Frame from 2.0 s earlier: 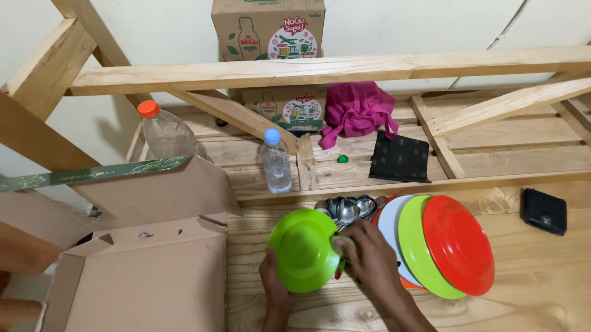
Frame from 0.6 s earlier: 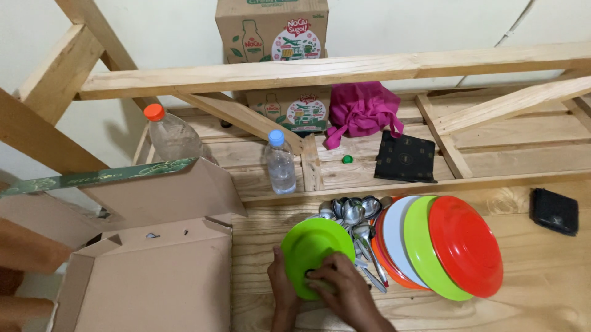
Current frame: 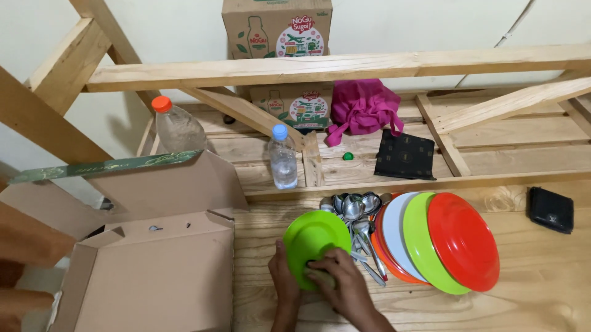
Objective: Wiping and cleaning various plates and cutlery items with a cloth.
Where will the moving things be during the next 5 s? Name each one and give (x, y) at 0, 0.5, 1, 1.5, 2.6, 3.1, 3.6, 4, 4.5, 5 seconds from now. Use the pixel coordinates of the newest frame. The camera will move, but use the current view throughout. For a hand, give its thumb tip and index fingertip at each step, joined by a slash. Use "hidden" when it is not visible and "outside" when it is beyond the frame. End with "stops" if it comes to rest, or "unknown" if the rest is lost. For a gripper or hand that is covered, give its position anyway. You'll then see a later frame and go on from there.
small green plastic plate: (316, 247) (325, 249) (328, 252) (303, 264) (175, 277) (123, 302) (111, 320) (125, 302) stops
olive cloth with black trim: (319, 273) (323, 266) (324, 262) (328, 283) (235, 271) (199, 284) (220, 283) (298, 271) (434, 280) (490, 256)
left hand: (276, 244)/(298, 253) (286, 245)/(305, 254) (288, 259)/(306, 252) (327, 306)/(291, 235) (202, 283)/(134, 265) (167, 294)/(98, 281) (175, 286)/(138, 266) (252, 260)/(239, 237) (395, 258)/(391, 232) (449, 239)/(439, 204)
right hand: (313, 278)/(314, 265) (317, 272)/(318, 257) (318, 257)/(317, 243) (327, 247)/(308, 247) (226, 244)/(221, 240) (184, 260)/(180, 257) (209, 249)/(203, 251) (296, 233)/(283, 242) (452, 248)/(425, 246) (506, 250)/(506, 240)

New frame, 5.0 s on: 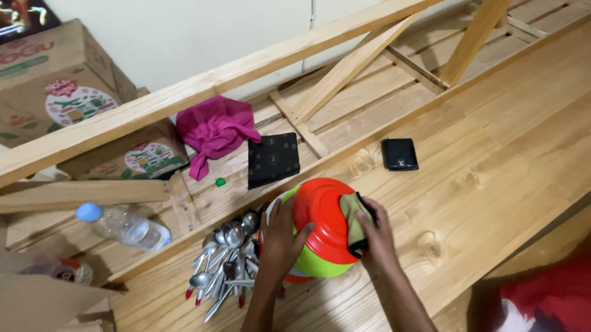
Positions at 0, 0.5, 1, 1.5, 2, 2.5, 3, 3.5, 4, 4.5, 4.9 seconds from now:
olive cloth with black trim: (355, 221) (367, 221) (314, 247) (204, 262) (151, 320) (166, 312) (158, 311) (177, 283) (173, 274) (190, 312) (168, 326)
red plastic plate: (327, 220) (339, 216) (296, 254) (199, 293) (203, 286) (206, 290) (212, 284) (204, 297) (205, 296) (177, 293) (185, 277)
left hand: (312, 226)/(294, 198) (320, 212)/(303, 192) (246, 247)/(252, 237) (146, 302)/(160, 286) (140, 304)/(156, 290) (121, 326)/(161, 288) (134, 316)/(170, 292) (127, 319)/(167, 296) (138, 310)/(163, 293) (103, 327)/(135, 293) outside/(149, 299)
right hand: (361, 212)/(364, 200) (369, 215)/(372, 196) (320, 236)/(320, 226) (211, 245)/(214, 235) (168, 321)/(158, 303) outside/(131, 310) outside/(121, 330) (161, 299)/(150, 268) (157, 288)/(150, 259) outside/(175, 304) outside

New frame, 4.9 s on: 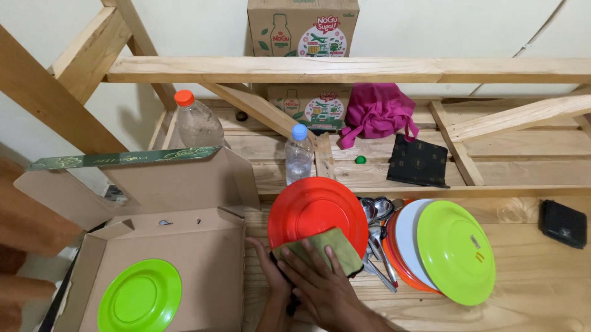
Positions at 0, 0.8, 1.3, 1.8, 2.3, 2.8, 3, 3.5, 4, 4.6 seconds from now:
olive cloth with black trim: (320, 258) (323, 244) (345, 227) (324, 229) (318, 240) (346, 243) (348, 228) (323, 223) (346, 219) (361, 230)
red plastic plate: (318, 226) (322, 234) (329, 242) (329, 242) (316, 232) (311, 233) (318, 238) (338, 251) (332, 253) (332, 252)
left hand: (247, 241)/(284, 227) (269, 233)/(297, 223) (277, 233)/(304, 223) (275, 234)/(298, 224) (261, 237)/(286, 224) (252, 231)/(285, 214) (264, 230)/(295, 216) (276, 236)/(304, 223) (279, 234)/(302, 247) (276, 231)/(295, 246)
right hand: (295, 291)/(283, 261) (297, 273)/(292, 240) (335, 237)/(335, 205) (295, 249)/(289, 216) (289, 269)/(282, 238) (338, 265)/(336, 234) (346, 234)/(348, 199) (294, 253)/(287, 224) (347, 204)/(346, 191) (348, 202)/(351, 196)

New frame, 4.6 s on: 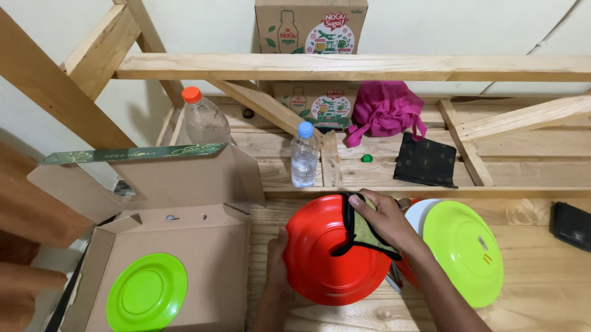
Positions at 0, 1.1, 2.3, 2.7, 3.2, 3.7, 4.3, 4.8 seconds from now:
olive cloth with black trim: (366, 229) (386, 239) (384, 249) (378, 251) (386, 246) (383, 255) (386, 249) (361, 255)
red plastic plate: (336, 250) (342, 230) (339, 243) (339, 256) (354, 220) (340, 247) (357, 221) (330, 228)
left hand: (281, 228)/(300, 244) (290, 239)/(308, 240) (278, 222)/(300, 218) (299, 226)/(310, 223) (320, 251)/(324, 240) (285, 224)/(298, 214) (318, 243)/(304, 229) (266, 241)/(314, 227)
right hand: (353, 200)/(356, 194) (401, 206)/(385, 200) (394, 220)/(378, 217) (380, 226)/(366, 223) (407, 225)/(395, 217) (393, 228)/(381, 227) (403, 230)/(398, 216) (336, 283)/(328, 257)

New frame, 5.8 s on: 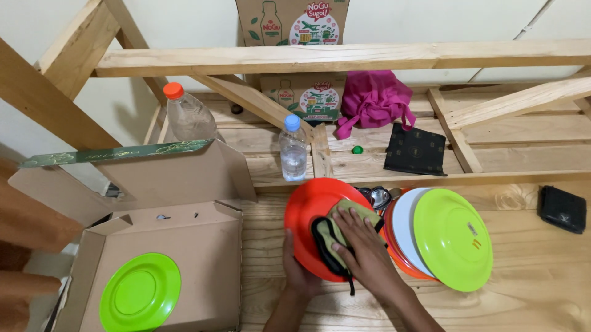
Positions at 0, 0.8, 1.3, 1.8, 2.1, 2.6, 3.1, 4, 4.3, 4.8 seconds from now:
olive cloth with black trim: (342, 237) (361, 217) (332, 216) (308, 239) (308, 252) (350, 241) (351, 203) (360, 233) (342, 223) (344, 256)
red plastic plate: (331, 230) (344, 240) (355, 250) (339, 232) (319, 220) (316, 222) (343, 244) (325, 228) (338, 238) (324, 227)
left hand: (287, 230)/(314, 218) (296, 233)/(326, 224) (294, 233)/(323, 219) (266, 236)/(313, 222) (263, 226)/(297, 212) (262, 229)/(291, 211) (288, 225)/(331, 219) (274, 225)/(306, 212) (290, 227)/(323, 221) (274, 227)/(306, 215)
right hand: (333, 246)/(334, 214) (346, 237)/(354, 200) (321, 241)/(321, 201) (306, 268)/(302, 227) (303, 289)/(296, 255) (345, 265)/(335, 240) (338, 225)/(334, 194) (358, 256)/(345, 233) (333, 246)/(323, 216) (339, 286)/(334, 267)

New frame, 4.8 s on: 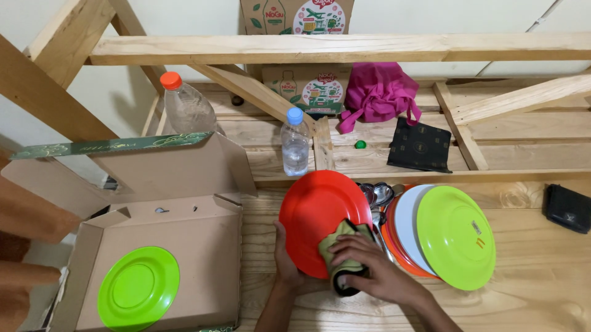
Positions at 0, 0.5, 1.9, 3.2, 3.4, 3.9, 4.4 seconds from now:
olive cloth with black trim: (344, 255) (362, 213) (370, 243) (359, 258) (359, 255) (359, 251) (364, 234)
red plastic plate: (325, 224) (339, 237) (329, 238) (332, 249) (338, 250) (344, 257) (321, 234)
left hand: (274, 224)/(306, 212) (289, 223)/(329, 219) (277, 218)/(295, 207) (343, 297)/(296, 213) (343, 331)/(296, 245) outside/(301, 273) (354, 283)/(279, 206)
right hand: (340, 284)/(334, 266) (352, 228)/(349, 195) (370, 226)/(372, 204) (357, 250)/(346, 252) (355, 247)/(343, 252) (352, 243)/(343, 252) (376, 232)/(361, 229)

